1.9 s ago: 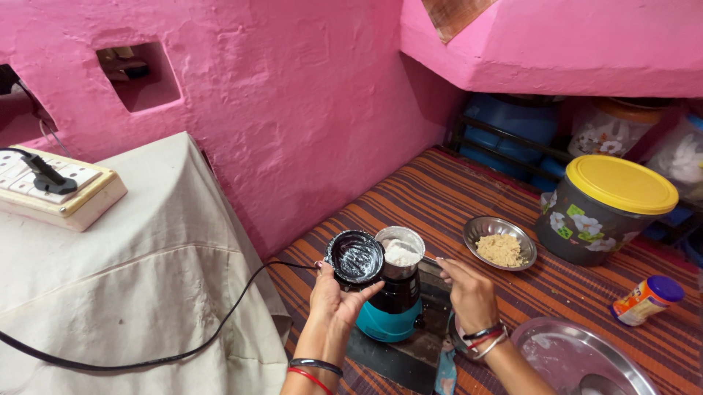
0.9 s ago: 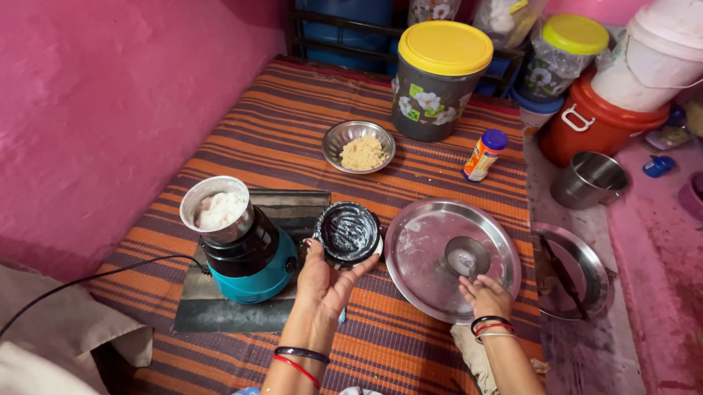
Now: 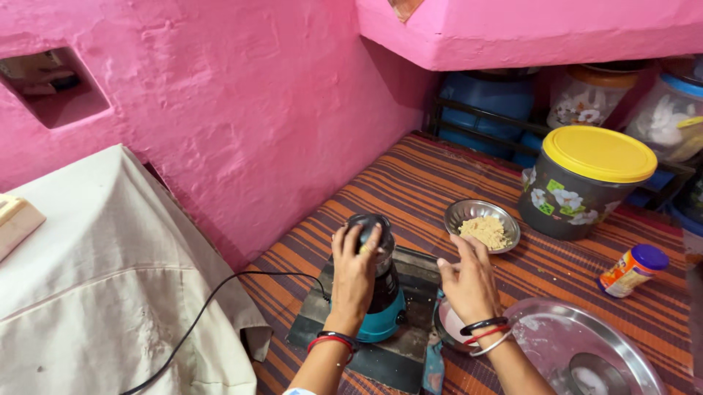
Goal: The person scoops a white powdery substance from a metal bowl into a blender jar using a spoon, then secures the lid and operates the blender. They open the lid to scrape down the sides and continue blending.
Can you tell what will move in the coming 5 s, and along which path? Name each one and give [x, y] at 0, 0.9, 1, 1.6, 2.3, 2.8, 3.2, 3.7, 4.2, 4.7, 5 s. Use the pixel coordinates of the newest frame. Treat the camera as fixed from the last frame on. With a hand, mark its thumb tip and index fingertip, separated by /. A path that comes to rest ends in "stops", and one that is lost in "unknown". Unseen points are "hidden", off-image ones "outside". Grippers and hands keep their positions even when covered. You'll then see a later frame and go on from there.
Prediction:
black blender jar lid: [368, 233] [367, 236] [367, 234] [370, 240] [380, 240] [380, 240] [380, 239] [380, 238] [380, 239] stops
left hand: [374, 255]/[380, 226] [364, 230]/[356, 218] [362, 231]/[356, 218] [363, 229]/[358, 219] [392, 253]/[365, 217] [391, 253]/[365, 219] [392, 252]/[365, 219] [391, 252]/[365, 218] [391, 252]/[364, 219] [373, 228]/[366, 222] [368, 228]/[377, 220]
right hand: [442, 261]/[454, 235] [369, 218]/[367, 211] [371, 218]/[368, 211] [372, 221]/[368, 209] [422, 292]/[422, 292] [413, 321]/[411, 315] [413, 317]/[416, 318] [414, 317]/[414, 316] [416, 315]/[415, 316] [380, 275]/[393, 239] [378, 261]/[387, 228]

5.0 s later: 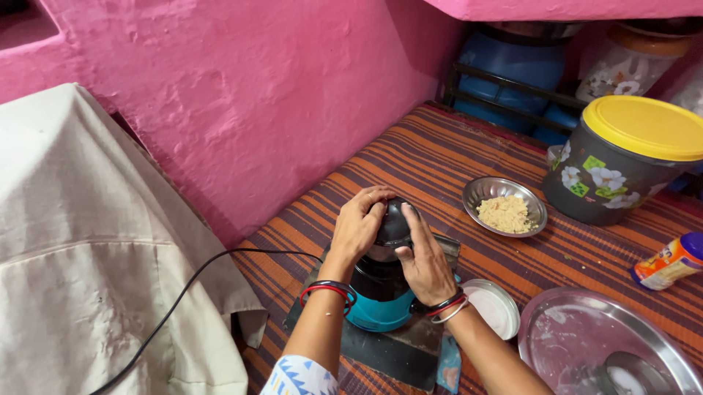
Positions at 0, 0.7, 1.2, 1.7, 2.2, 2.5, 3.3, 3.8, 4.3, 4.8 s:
black blender jar lid: [391, 221] [396, 224] [395, 220] [395, 220] [395, 220] [391, 219] [329, 189] [346, 192] [388, 164] [317, 199]
small metal spoon: [628, 390] [628, 390] [635, 392] outside [619, 330] [516, 270] [388, 190] [397, 191] [426, 170] [416, 236]
left hand: [382, 203]/[393, 194] [397, 203]/[399, 199] [593, 313]/[583, 281] [679, 372]/[656, 339] [483, 269]/[474, 218] [423, 262]/[409, 194] [271, 166]/[338, 164] [320, 161]/[355, 168] [390, 169]/[403, 154] [274, 174]/[306, 172]
right hand: [394, 243]/[406, 203] [433, 255]/[446, 215] [630, 393]/outside outside [628, 340]/[614, 325] [530, 277]/[514, 263] [423, 210]/[411, 195] [425, 198]/[411, 191] [452, 196]/[434, 182] [439, 227]/[429, 221]

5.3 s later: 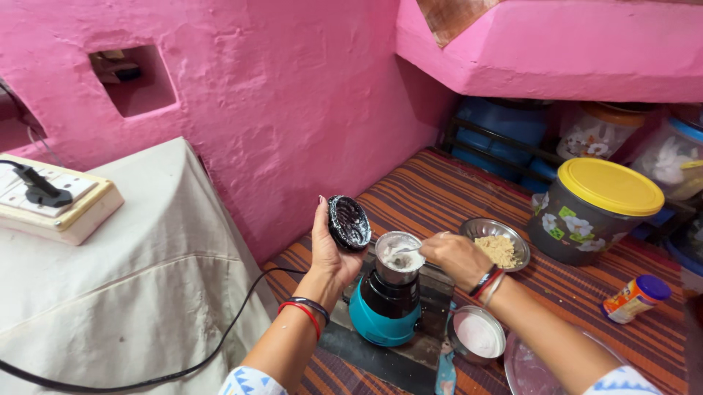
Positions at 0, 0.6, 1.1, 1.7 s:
black blender jar lid: [349, 223] [354, 230] [359, 228] [363, 227]
left hand: [318, 198]/[345, 201] [323, 204]/[355, 208] [326, 203]/[363, 208] [330, 202]/[364, 207]
right hand: [433, 252]/[422, 248] [436, 244]/[435, 247] [417, 243]/[406, 234] [436, 247]/[432, 248]

